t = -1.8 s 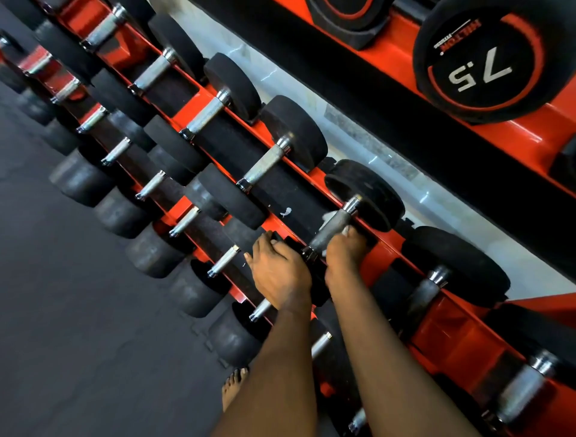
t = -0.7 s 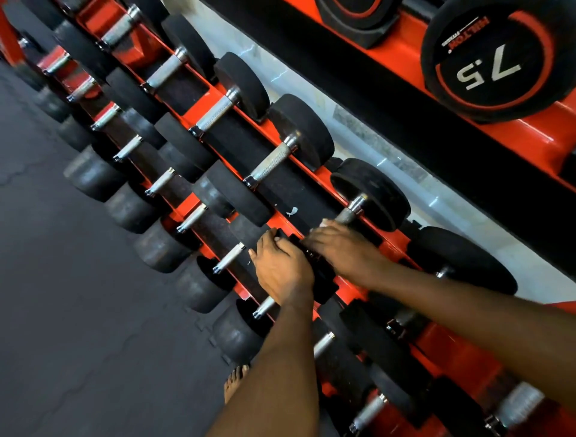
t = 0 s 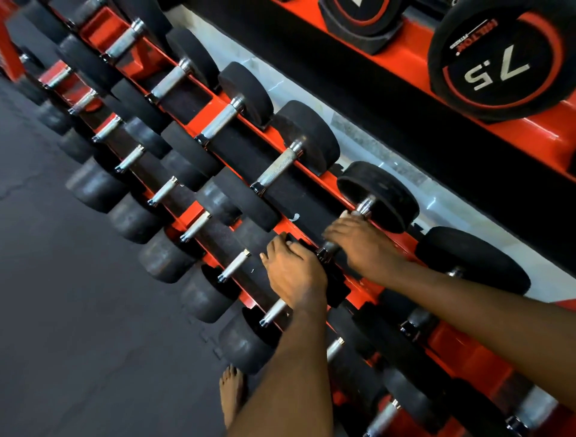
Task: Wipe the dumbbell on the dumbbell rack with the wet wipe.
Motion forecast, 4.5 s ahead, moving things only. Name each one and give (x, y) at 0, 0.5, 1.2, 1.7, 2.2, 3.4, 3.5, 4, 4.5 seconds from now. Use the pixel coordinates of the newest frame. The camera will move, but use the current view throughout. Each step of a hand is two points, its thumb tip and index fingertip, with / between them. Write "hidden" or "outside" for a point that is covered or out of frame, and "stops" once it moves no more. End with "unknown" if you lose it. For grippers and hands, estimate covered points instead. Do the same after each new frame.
white wet wipe: (345, 215) (334, 175) (259, 176) hidden hidden (289, 151) (290, 156) (285, 174) (261, 174)
left hand: (288, 244)/(287, 235) (229, 163)/(224, 172) (230, 168)/(224, 162) (230, 171)/(226, 162) (230, 171)/(226, 163) (230, 168)/(226, 162) stops
right hand: (351, 244)/(326, 229) (352, 174)/(324, 169) (284, 172)/(258, 176) (269, 180)/(263, 182) (273, 174)/(265, 173) (286, 176)/(287, 146) (283, 181)/(286, 155) (284, 170)/(296, 160) (258, 180)/(250, 171)

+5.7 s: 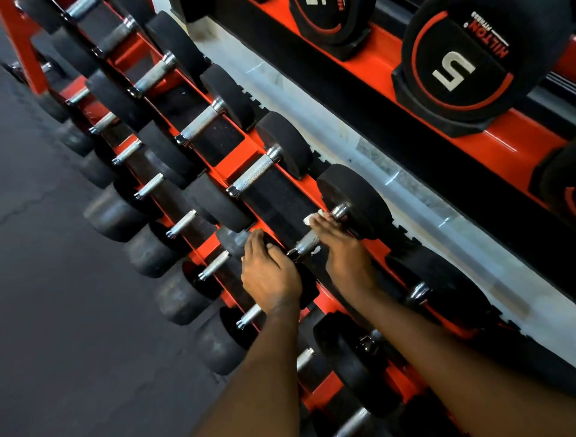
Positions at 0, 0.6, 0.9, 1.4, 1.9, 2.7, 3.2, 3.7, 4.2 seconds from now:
white wet wipe: (312, 219) (268, 202) (232, 179) (242, 170) (241, 183) (235, 176) (267, 171) (260, 152) (258, 157)
left hand: (269, 246)/(263, 230) (179, 176)/(183, 178) (194, 166)/(206, 177) (193, 171)/(210, 180) (193, 171)/(208, 178) (192, 171)/(210, 180) (193, 170)/(210, 179) stops
right hand: (335, 245)/(311, 216) (289, 208)/(263, 193) (245, 184)/(227, 170) (242, 202)/(227, 188) (244, 197)/(231, 188) (256, 182)/(239, 169) (260, 185)/(265, 171) (231, 149)/(243, 150) (251, 137)/(252, 144)

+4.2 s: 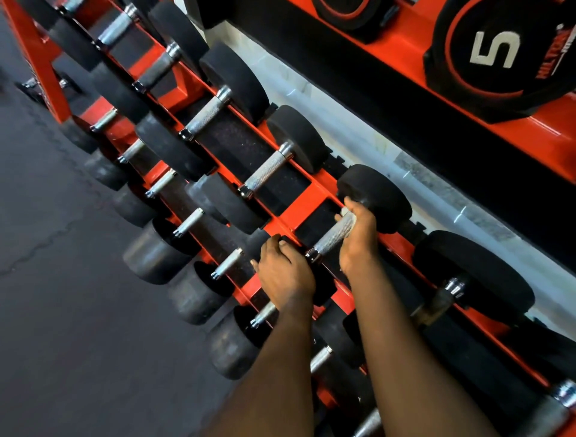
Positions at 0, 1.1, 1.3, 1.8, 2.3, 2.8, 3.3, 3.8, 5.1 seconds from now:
white wet wipe: (347, 219) (337, 216) (315, 245) (322, 238) (330, 235) (363, 278) outside outside (99, 48)
left hand: (281, 244)/(289, 241) (280, 246)/(289, 241) (281, 246)/(290, 238) (281, 245)/(290, 238) (280, 246)/(285, 236) (284, 245)/(280, 234) outside outside (101, 12)/outside
right hand: (340, 197)/(337, 201) (358, 251)/(337, 219) (346, 262)/(319, 242) (336, 269)/(324, 233) (342, 238)/(342, 232) (382, 284)/(379, 281) outside/(497, 345) outside (135, 42)/(121, 44)

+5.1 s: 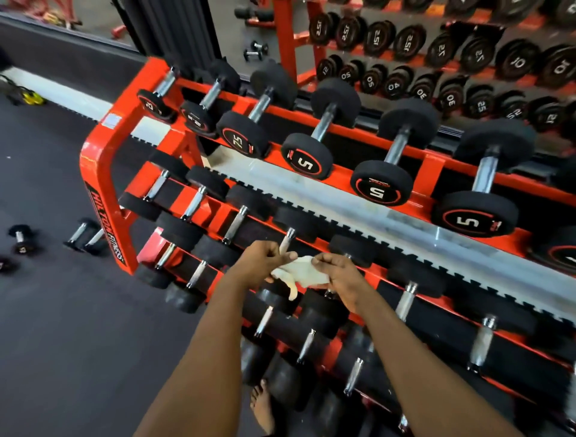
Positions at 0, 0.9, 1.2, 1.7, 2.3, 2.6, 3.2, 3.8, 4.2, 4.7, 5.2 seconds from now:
white wet wipe: (300, 273) (284, 219) (286, 210) (286, 215) (313, 226) (308, 219) (290, 189) (294, 201) (323, 256) (332, 282) (335, 284)
left hand: (295, 256)/(273, 261) (255, 206)/(258, 202) (242, 193)/(262, 187) (246, 195)/(262, 184) (295, 204)/(300, 186) (288, 192)/(299, 184) (260, 171)/(276, 161) (266, 186)/(274, 186) (308, 248)/(305, 238) (313, 282)/(315, 281) (305, 288)/(313, 294)
right hand: (310, 262)/(307, 267) (320, 197)/(315, 208) (318, 190)/(315, 203) (317, 192)/(318, 202) (322, 175)/(320, 190) (314, 223)/(318, 212) (322, 193)/(315, 183) (331, 197)/(324, 194) (334, 252)/(340, 246) (335, 292)/(333, 285) (340, 286)/(334, 273)

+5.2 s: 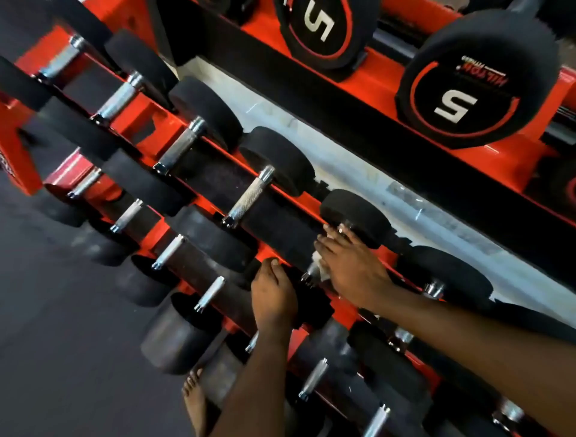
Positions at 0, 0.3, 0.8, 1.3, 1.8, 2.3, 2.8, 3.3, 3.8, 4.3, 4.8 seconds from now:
white wet wipe: (320, 263) (316, 266) (321, 263) (313, 277) (328, 246) (341, 244) (320, 265) (321, 272) (336, 269) (233, 189) (237, 191)
left hand: (272, 262)/(283, 272) (271, 262)/(281, 272) (271, 261)/(281, 272) (273, 261)/(281, 273) (273, 260)/(282, 274) (274, 261)/(281, 270) (276, 259)/(285, 271) (274, 260)/(282, 274) (277, 265)/(280, 269) (186, 200)/(195, 214) (185, 206)/(198, 214)
right hand: (327, 267)/(320, 246) (321, 260)/(321, 259) (331, 264)/(319, 250) (320, 275)/(306, 267) (340, 264)/(328, 235) (320, 243)/(322, 240) (312, 244)/(311, 249) (316, 250)/(310, 256) (332, 276)/(334, 275) (253, 199)/(237, 179) (236, 217)/(230, 219)

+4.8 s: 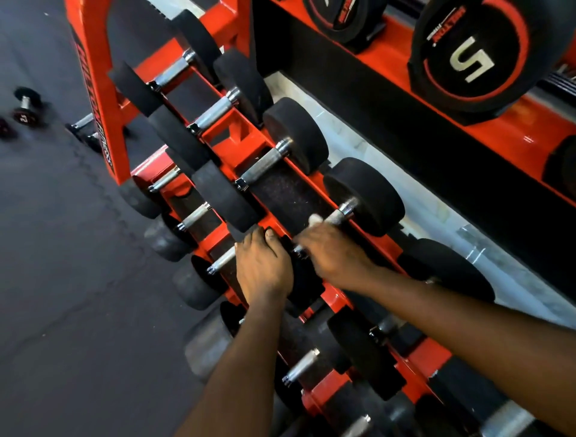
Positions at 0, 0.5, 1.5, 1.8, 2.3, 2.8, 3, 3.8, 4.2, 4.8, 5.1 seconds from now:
white wet wipe: (315, 222) (317, 226) (344, 217) (333, 236) (327, 230) (330, 252) (308, 235) (324, 233) (254, 150) (242, 167) (242, 165)
left hand: (264, 231)/(272, 238) (265, 232)/(274, 241) (265, 232)/(273, 239) (264, 233)/(271, 240) (266, 233)/(271, 236) (266, 233)/(267, 231) (267, 233)/(267, 231) (254, 226)/(252, 223) (205, 154)/(207, 163) (204, 162)/(213, 164) (202, 163)/(207, 160)
right hand: (311, 249)/(302, 249) (322, 236)/(311, 233) (325, 235)/(334, 211) (333, 231)/(331, 223) (335, 214)/(324, 210) (330, 252)/(316, 242) (300, 228)/(299, 228) (329, 243)/(323, 218) (271, 164)/(253, 142) (244, 186)/(238, 187) (249, 188)/(237, 181)

